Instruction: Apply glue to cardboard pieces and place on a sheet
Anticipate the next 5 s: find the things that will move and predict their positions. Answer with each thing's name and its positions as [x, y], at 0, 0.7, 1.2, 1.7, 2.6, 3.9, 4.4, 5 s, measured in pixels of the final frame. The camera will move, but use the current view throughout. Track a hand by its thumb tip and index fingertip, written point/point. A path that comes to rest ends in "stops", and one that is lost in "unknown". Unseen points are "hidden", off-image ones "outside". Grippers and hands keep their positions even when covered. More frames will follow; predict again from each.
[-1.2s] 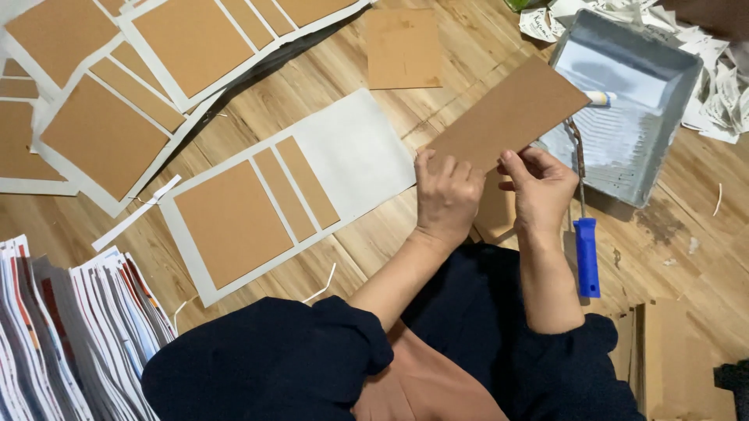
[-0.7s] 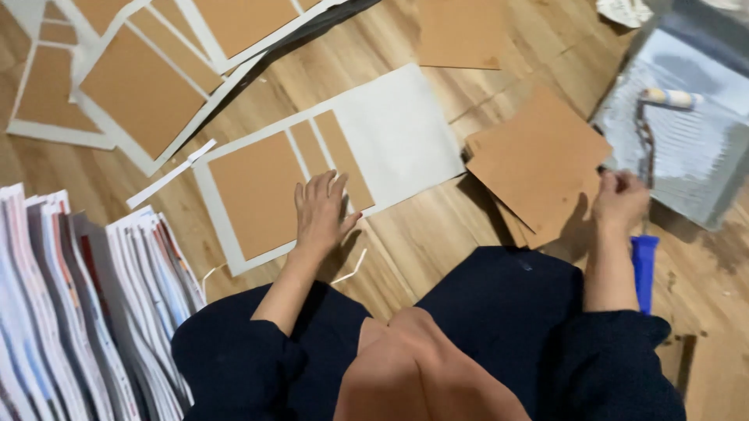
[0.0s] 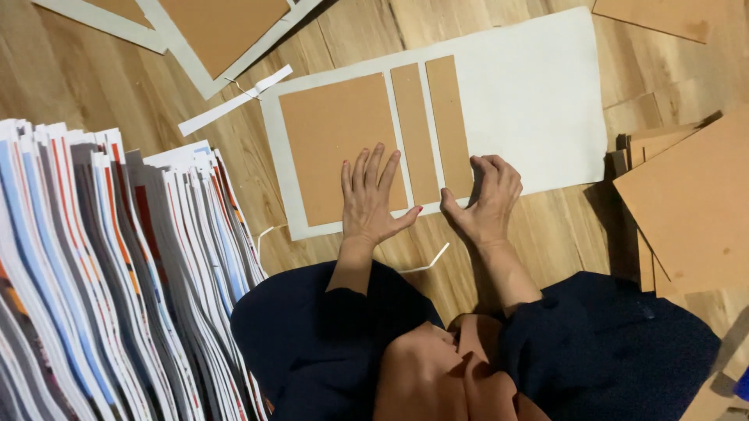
left hand: [420, 208]/[398, 152] [418, 206]/[399, 152] [419, 206]/[398, 152] [403, 198]/[398, 152] [409, 195]/[398, 152] [301, 235]/[287, 161] [289, 213]/[287, 155] [282, 204]/[283, 157]
right hand: [441, 193]/[474, 160] [445, 191]/[471, 156] [444, 191]/[469, 158] [406, 199]/[458, 153] [408, 199]/[434, 163] [298, 226]/[318, 179] [308, 216]/[306, 186] [308, 217]/[305, 199]

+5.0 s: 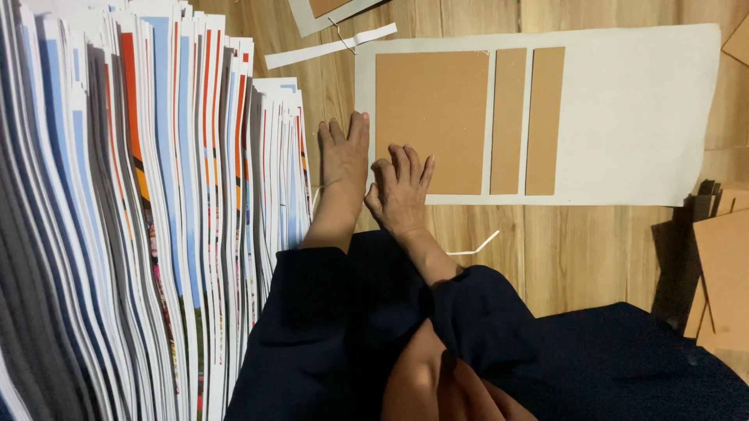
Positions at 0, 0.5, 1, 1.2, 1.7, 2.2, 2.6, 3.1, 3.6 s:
left hand: [349, 164]/[364, 117] [351, 185]/[365, 118] [381, 212]/[374, 115] [473, 205]/[467, 133] [495, 201]/[491, 155] [507, 204]/[499, 169] [509, 197]/[486, 154] [509, 196]/[493, 157] [506, 197]/[492, 158]
right hand: [374, 184]/[377, 165] [377, 184]/[380, 164] [512, 197]/[553, 170] [510, 202]/[547, 173] [525, 192]/[547, 167] [529, 63]/[529, 41] [538, 167]/[537, 159] [521, 182]/[522, 170] [520, 182]/[521, 170]

